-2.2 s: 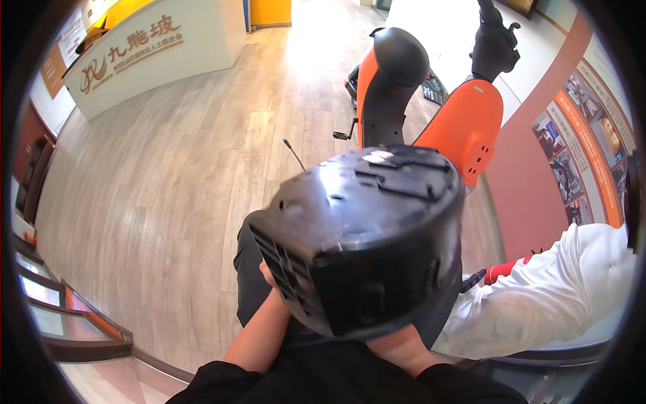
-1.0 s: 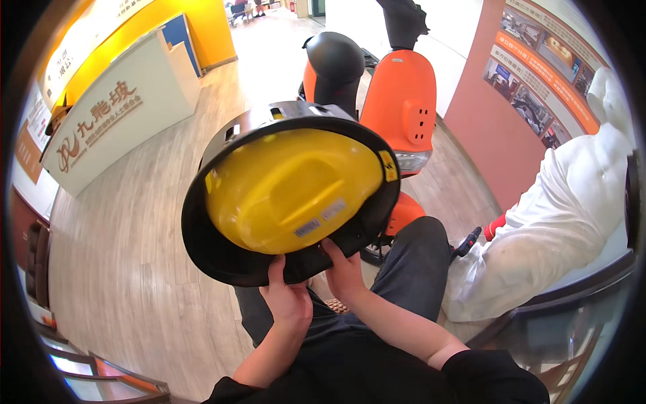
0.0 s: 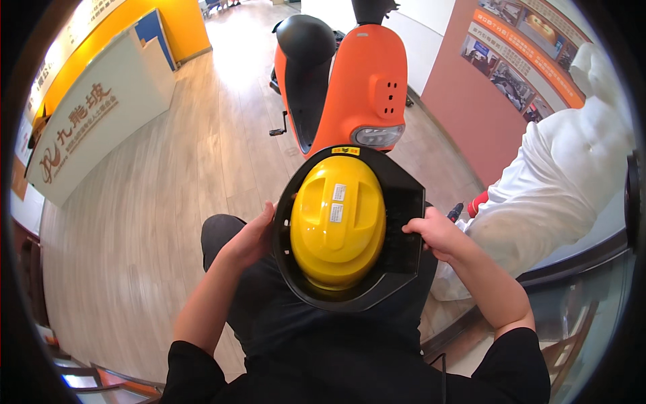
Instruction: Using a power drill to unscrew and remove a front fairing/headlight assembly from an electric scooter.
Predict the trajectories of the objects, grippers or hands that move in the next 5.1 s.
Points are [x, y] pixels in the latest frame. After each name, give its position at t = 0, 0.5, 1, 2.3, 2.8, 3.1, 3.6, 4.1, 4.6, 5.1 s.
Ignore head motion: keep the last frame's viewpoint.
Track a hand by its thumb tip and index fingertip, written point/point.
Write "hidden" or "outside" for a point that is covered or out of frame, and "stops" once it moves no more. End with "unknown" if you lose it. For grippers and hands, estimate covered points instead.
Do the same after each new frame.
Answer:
black scooter basket with yellow helmet: [347, 228] [428, 223] [377, 202] [417, 166] [424, 131] [423, 116] [413, 164] [418, 234] [421, 238] [419, 246]
left hand: [269, 200]/[296, 204] [194, 221]/[208, 214] [295, 180]/[308, 174] [374, 174]/[364, 126] [384, 109]/[373, 124] [373, 82]/[370, 106] [360, 141]/[355, 158] [386, 294]/[371, 275] [381, 311]/[370, 295] [379, 313]/[373, 298]
right hand: [403, 227]/[402, 230] [480, 245]/[481, 239] [439, 251]/[445, 251] [450, 227]/[451, 223] [460, 191]/[457, 189] [488, 167]/[476, 187] [476, 186]/[470, 183] [462, 255]/[467, 245] [465, 245]/[470, 233] [463, 251]/[466, 243]

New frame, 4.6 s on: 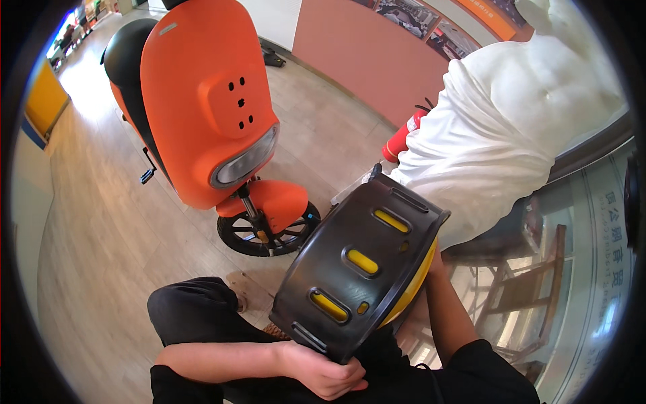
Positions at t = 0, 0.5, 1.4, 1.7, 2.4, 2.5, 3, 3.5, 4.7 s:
black scooter basket with yellow helmet: [360, 267] [361, 269] [345, 237] [336, 215] [311, 224] [310, 222] [274, 265] [276, 257] [278, 257]
small metal bolt: hidden hidden hidden hidden [350, 112] [333, 92] [291, 87] [246, 85] [242, 87]
left hand: [360, 379]/[341, 369] [359, 380]/[345, 368] [291, 299]/[274, 214] [248, 265]/[244, 181] [245, 279]/[242, 224] [245, 277]/[243, 227] [227, 319]/[219, 276] [224, 311]/[218, 271] [222, 310]/[218, 273]
right hand: [412, 239]/[411, 219] [409, 238]/[408, 225] [415, 219]/[408, 205] [407, 201]/[400, 190] [360, 110]/[347, 101] [337, 93]/[326, 80] [272, 52]/[275, 45] [243, 96]/[246, 80] [246, 94]/[248, 80]

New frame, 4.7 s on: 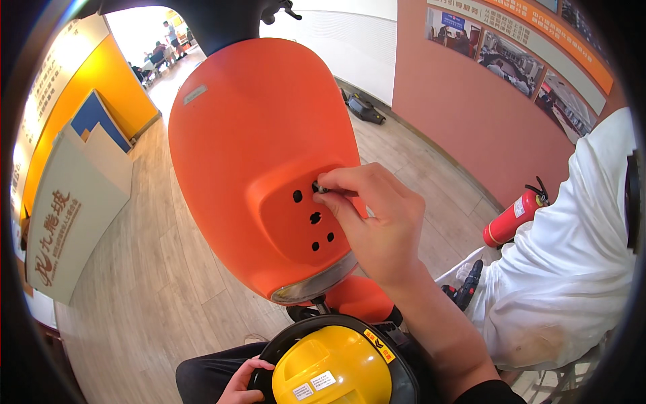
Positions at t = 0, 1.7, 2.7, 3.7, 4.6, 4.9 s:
black scooter basket with yellow helmet: [341, 366] [346, 382] [366, 401] [368, 400] stops
small metal bolt: [320, 188] [329, 179] [345, 164] [335, 165] [345, 161] [338, 158]
left hand: [262, 399]/[270, 366] [267, 402]/[271, 367] outside/[284, 349] outside/[302, 356] stops
right hand: [326, 195]/[328, 180] [343, 209]/[353, 172] [341, 179]/[351, 150] [336, 169]/[347, 155] [341, 149]/[351, 153] [344, 164]/[347, 154]

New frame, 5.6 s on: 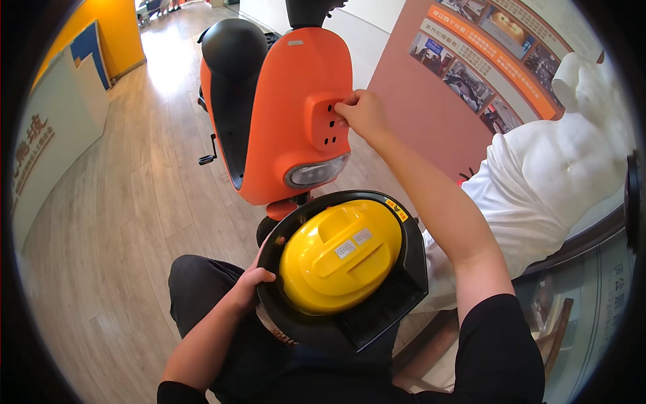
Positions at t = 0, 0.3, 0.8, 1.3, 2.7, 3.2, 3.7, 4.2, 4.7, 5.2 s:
right hand: [338, 107]/[342, 109] [340, 106]/[342, 113] [339, 109]/[345, 109] [338, 109]/[349, 108] [345, 105]/[350, 107] [341, 102]/[347, 107] [345, 111]/[344, 107] [338, 103]/[342, 103] [345, 110]/[346, 106] [455, 386]/outside

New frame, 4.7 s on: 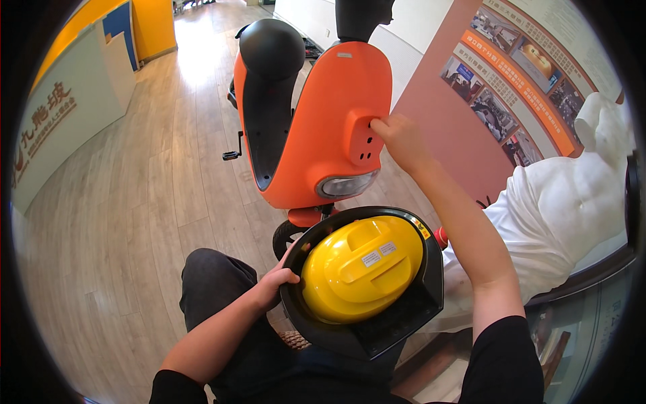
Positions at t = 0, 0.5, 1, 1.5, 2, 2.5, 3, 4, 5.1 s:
black scooter basket with yellow helmet: [361, 282] [359, 280] [356, 274] [360, 280] [382, 284] [386, 273] [410, 201] [409, 194] [400, 205]
left hand: [294, 279]/[311, 244] [291, 278]/[308, 243] [289, 269]/[308, 240] [291, 273]/[312, 233] [322, 268]/[335, 200] [350, 338]/[334, 319] [394, 211]/[378, 216] [370, 198]/[362, 201] [389, 212]/[369, 204]
right hand: [380, 128]/[381, 125] [465, 389]/outside unknown

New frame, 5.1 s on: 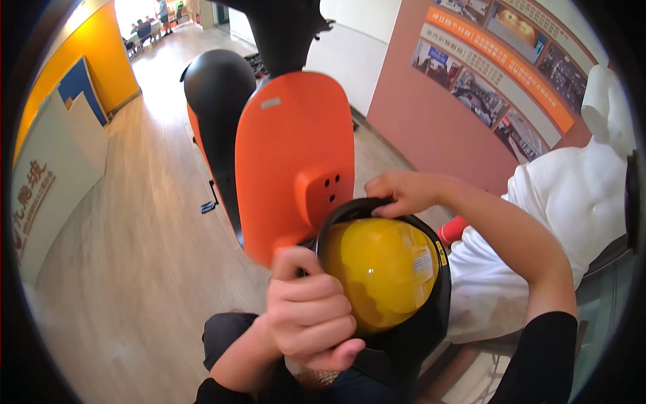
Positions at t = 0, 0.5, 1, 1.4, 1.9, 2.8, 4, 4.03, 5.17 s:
black scooter basket with yellow helmet: [382, 283] [352, 310] [404, 284] [419, 300] [397, 290] [389, 307] [380, 316] [381, 317] [382, 270]
left hand: [358, 332]/[336, 320] [238, 315]/[257, 287] [391, 366]/[344, 330] [371, 362]/[372, 343] [359, 362]/[359, 342] [307, 328]/[322, 292] [358, 392]/[341, 370] [358, 390]/[342, 370] unknown
right hand: [377, 217]/[373, 213] [416, 256]/[419, 246] [456, 258]/[450, 245] [459, 280]/[462, 271] [462, 283]/[463, 272] [475, 292]/[469, 291] [440, 293]/[434, 293] [441, 294]/[434, 295] [465, 269]/[457, 251]

